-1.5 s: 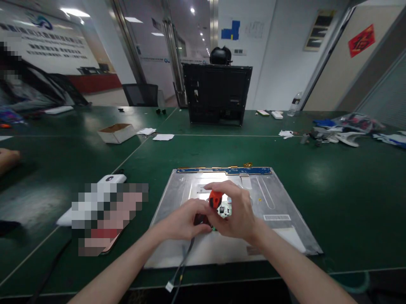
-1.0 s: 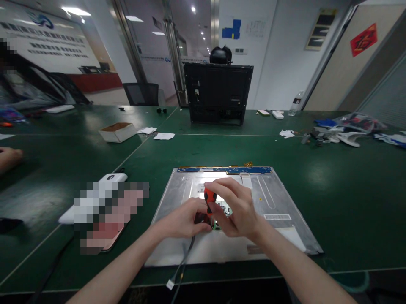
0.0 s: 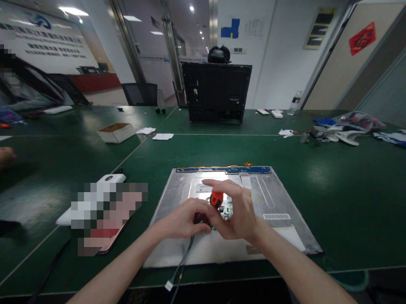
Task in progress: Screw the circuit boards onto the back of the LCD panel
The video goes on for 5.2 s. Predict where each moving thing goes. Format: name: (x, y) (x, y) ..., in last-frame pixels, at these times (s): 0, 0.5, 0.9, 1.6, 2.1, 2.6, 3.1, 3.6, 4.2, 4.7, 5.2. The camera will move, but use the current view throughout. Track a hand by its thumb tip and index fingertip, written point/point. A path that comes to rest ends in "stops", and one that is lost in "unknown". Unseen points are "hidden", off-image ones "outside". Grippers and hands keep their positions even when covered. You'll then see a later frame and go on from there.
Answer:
right hand: (211, 210)/(210, 192) (207, 213)/(207, 196) (212, 212)/(203, 194) (211, 209)/(201, 190) (206, 211)/(201, 190) (210, 209)/(203, 187) (209, 208)/(202, 182) (207, 209)/(202, 181) (206, 211)/(203, 184) (209, 212)/(203, 187) (208, 210)/(204, 188)

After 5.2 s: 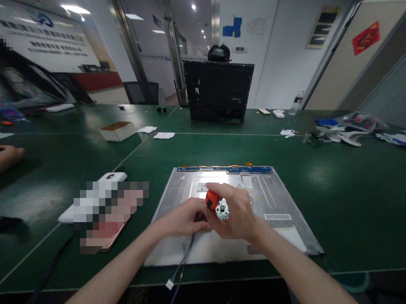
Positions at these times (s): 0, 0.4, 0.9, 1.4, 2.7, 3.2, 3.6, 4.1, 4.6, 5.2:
orange and black screwdriver: (212, 203) (213, 203) (213, 203) (219, 198) (249, 175) (247, 171) (244, 171) (248, 171) (257, 165) (257, 167)
left hand: (210, 225)/(209, 226) (211, 225)/(211, 226) (211, 225)/(211, 226) (211, 229)/(211, 229) (216, 185)/(218, 185) (218, 180)/(219, 185) (218, 181)/(218, 184) (216, 179)/(215, 182) (244, 190)/(246, 191) (241, 190)/(247, 197)
right hand: (209, 210)/(205, 187) (210, 209)/(206, 187) (209, 210)/(207, 187) (215, 202)/(218, 180) (252, 167)/(258, 172) (250, 164)/(255, 170) (247, 163)/(252, 169) (253, 163)/(255, 169) (264, 156)/(267, 166) (263, 157)/(266, 166)

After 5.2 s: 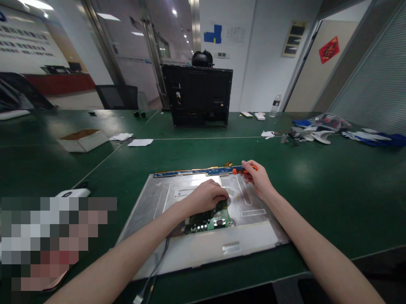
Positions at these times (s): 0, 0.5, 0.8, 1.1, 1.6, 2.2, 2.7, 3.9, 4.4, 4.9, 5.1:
orange and black screwdriver: (236, 171) (234, 172) (235, 170) (238, 160) (242, 166) (231, 170) (232, 175) (230, 176) stops
right hand: (241, 162)/(246, 170) (240, 162)/(243, 169) (242, 161)/(245, 168) (246, 161)/(250, 161) (254, 153)/(251, 160) (226, 162)/(229, 153) (226, 172)/(227, 163) (224, 177)/(228, 161) stops

